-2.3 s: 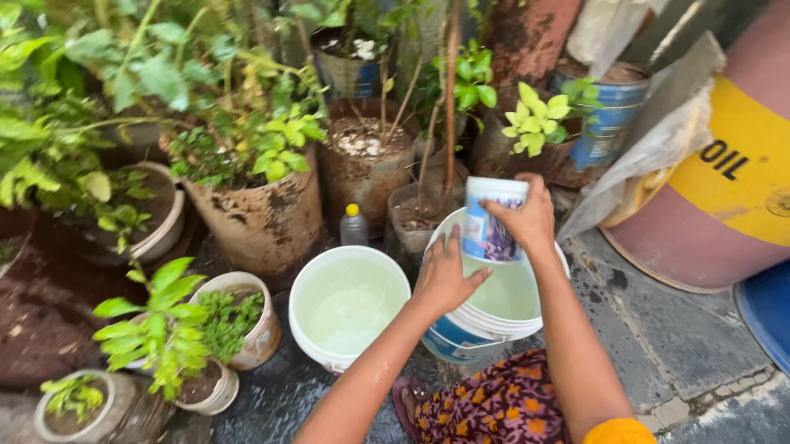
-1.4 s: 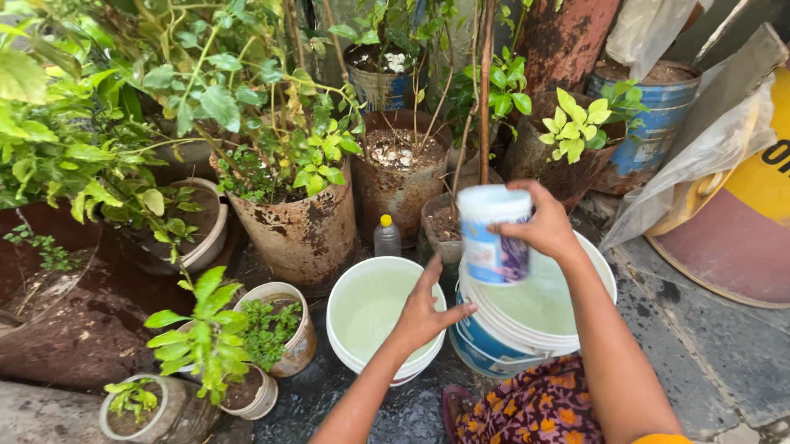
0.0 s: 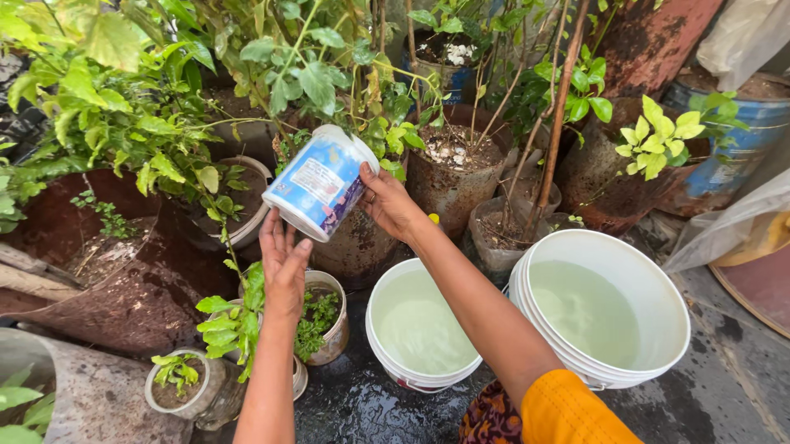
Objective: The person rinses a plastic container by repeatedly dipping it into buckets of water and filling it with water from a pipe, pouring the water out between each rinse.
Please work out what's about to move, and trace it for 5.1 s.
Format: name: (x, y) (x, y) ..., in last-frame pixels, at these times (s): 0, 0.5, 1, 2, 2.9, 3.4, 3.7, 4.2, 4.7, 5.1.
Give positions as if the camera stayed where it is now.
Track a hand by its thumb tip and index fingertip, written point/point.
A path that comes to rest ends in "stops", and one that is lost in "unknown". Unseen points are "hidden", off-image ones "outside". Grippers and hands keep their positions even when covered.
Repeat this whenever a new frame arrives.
small blue and white plastic tub: (321, 183) (310, 180) (303, 178) (377, 193) (601, 316) (581, 331) (597, 274) outside (505, 224) (608, 290)
left hand: (308, 246)/(275, 207) (311, 250)/(269, 202) (313, 245)/(260, 201) (395, 268)/(363, 245) (514, 310)/(489, 254) (553, 353)/(542, 314) (600, 347)/(556, 279) outside/(771, 323) (530, 250)/(478, 223) (636, 339)/(563, 268)
right hand: (366, 165)/(356, 166) (356, 165)/(350, 161) (353, 162)/(345, 165) (383, 181)/(411, 145) (584, 299)/(613, 285) (564, 329)/(575, 304) (599, 279)/(628, 256) outside (507, 198)/(524, 175) (601, 254)/(622, 239)

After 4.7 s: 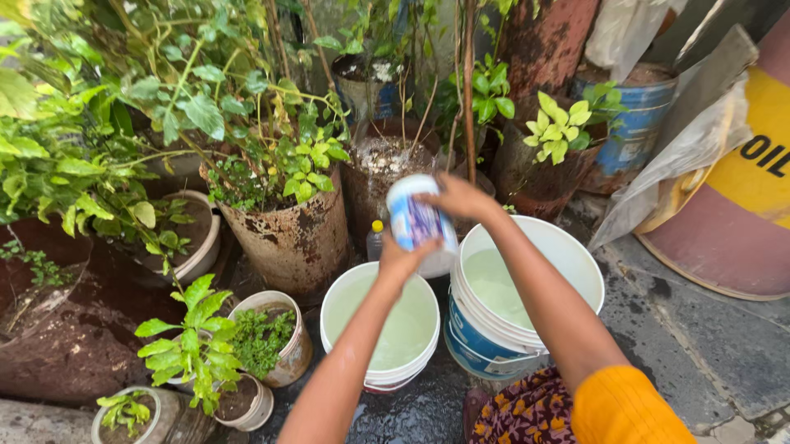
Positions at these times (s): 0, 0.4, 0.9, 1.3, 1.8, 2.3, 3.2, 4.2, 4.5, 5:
small blue and white plastic tub: (421, 222) (516, 264) (512, 305) (519, 279) (607, 210) (456, 108) (317, 78) (522, 294) (534, 303) (514, 244)
left hand: (440, 241)/(399, 225) (538, 302)/(476, 252) (534, 332)/(505, 308) (532, 321)/(494, 273) (614, 277)/(533, 201) (500, 145)/(421, 128) (349, 100)/(334, 87) (521, 320)/(505, 288) (515, 326)/(490, 293) (525, 302)/(467, 247)
right hand: (417, 199)/(434, 177) (505, 235)/(525, 219) (489, 295)/(509, 281) (501, 262)/(515, 248) (602, 232)/(656, 219) (440, 54)/(464, 20) (287, 99)/(284, 45) (506, 296)/(499, 261) (510, 317)/(498, 283) (516, 245)/(534, 226)

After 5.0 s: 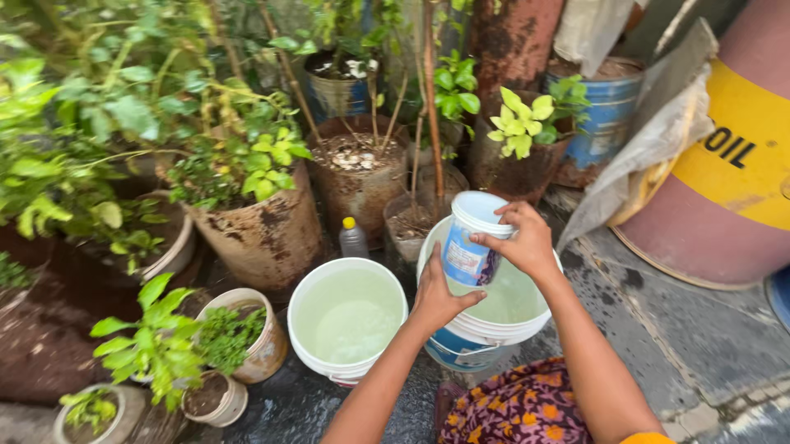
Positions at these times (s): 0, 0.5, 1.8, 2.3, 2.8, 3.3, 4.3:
small blue and white plastic tub: (476, 239) (322, 311) outside (258, 265) (463, 267) (459, 280) (337, 303)
left hand: (484, 297)/(431, 241) (361, 409)/(211, 271) outside (286, 311)/(238, 274) (448, 302)/(443, 266) (463, 338)/(452, 293) (401, 414)/(216, 348)
right hand: (477, 240)/(497, 221) (276, 387)/(336, 338) outside (242, 291)/(248, 202) (452, 277)/(469, 224) (454, 293)/(457, 257) (341, 399)/(437, 219)

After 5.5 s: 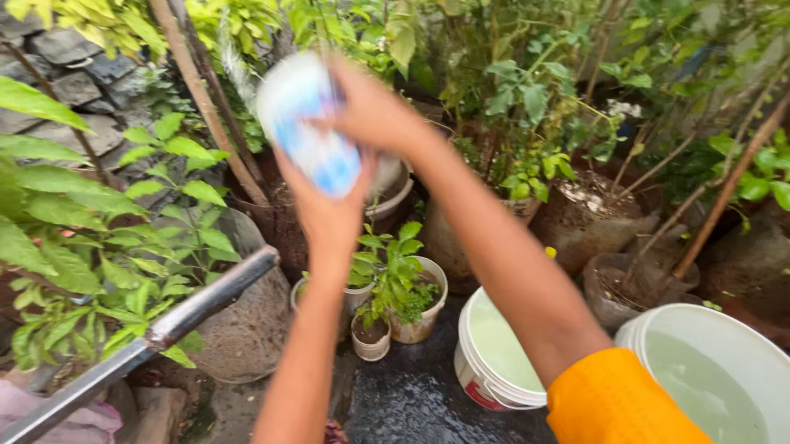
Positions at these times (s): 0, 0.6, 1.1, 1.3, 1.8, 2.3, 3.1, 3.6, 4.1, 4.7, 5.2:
small blue and white plastic tub: (315, 126) (636, 292) (676, 386) (678, 382) (764, 350) outside (471, 257) (690, 327) (703, 400) outside (715, 128)
left hand: (376, 156)/(272, 130) (598, 363)/(576, 280) (694, 406)/(674, 338) (700, 409)/(676, 344) (738, 421)/(689, 328) outside/(778, 248) (466, 294)/(429, 244) (680, 371)/(641, 296) (656, 422)/(659, 385) (763, 433)/(708, 309) (638, 274)/(555, 150)
right hand: (303, 124)/(317, 57) (615, 295)/(686, 249) (651, 384)/(659, 345) (650, 376)/(651, 339) (742, 336)/outside outside (459, 263)/(497, 211) (675, 330)/(742, 292) (664, 405)/(673, 355) (773, 350)/outside (616, 119)/(725, 23)

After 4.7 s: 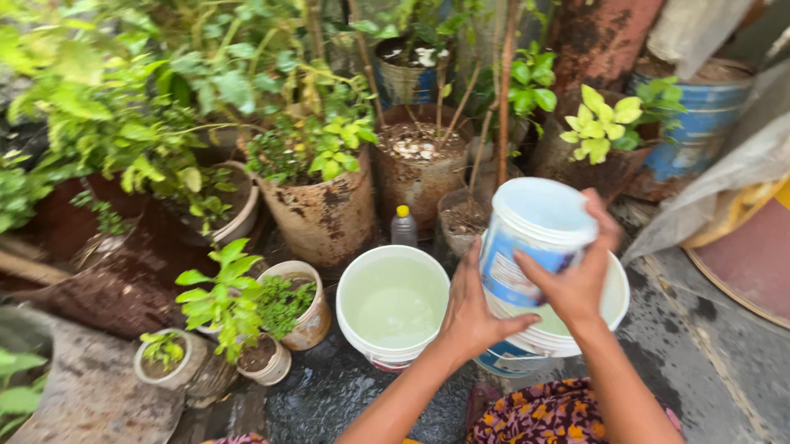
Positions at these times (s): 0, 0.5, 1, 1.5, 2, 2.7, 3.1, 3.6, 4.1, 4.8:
small blue and white plastic tub: (533, 244) (331, 109) (242, 246) (82, 272) (439, 242) (529, 279) (478, 238) (141, 431) outside (374, 280)
left hand: (533, 321)/(472, 239) (349, 250)/(206, 173) (290, 308)/(187, 259) (128, 293)/(112, 283) (422, 299)/(391, 257) (493, 307)/(460, 282) (511, 346)/(392, 278) outside outside (374, 357)/(323, 314)
right hand: (516, 254)/(588, 205) (262, 122)/(306, 12) (232, 263)/(256, 172) (35, 294)/(12, 208) (433, 248)/(453, 184) (510, 288)/(519, 245) (499, 272)/(510, 188) (119, 443)/(88, 353) outside (355, 281)/(360, 207)

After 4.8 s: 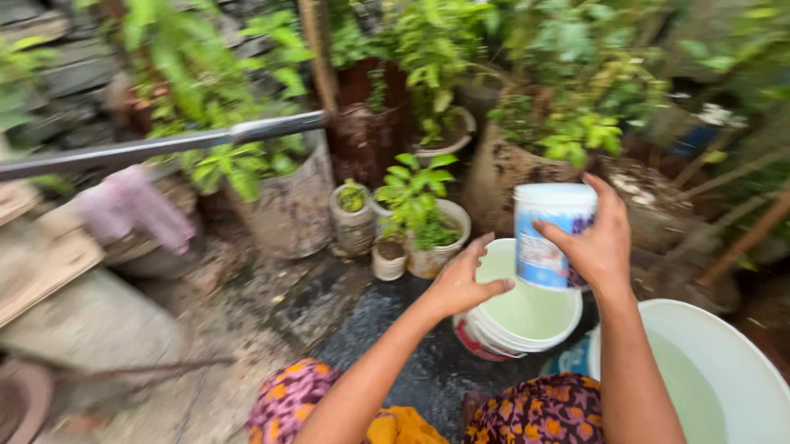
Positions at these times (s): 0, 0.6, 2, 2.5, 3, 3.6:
small blue and white plastic tub: (554, 236) (675, 332) (697, 186) (323, 135) (551, 114) (435, 200)
left hand: (509, 287)/(489, 235) (617, 346)/(597, 289) (613, 306)/(544, 173) (335, 186)/(305, 159) (420, 243)/(394, 169) (414, 211)/(399, 182)
right hand: (541, 225)/(591, 176) (660, 311)/(718, 304) (724, 198)/(740, 167) (325, 106)/(345, 59) (564, 117)/(603, 86) (414, 195)/(445, 135)

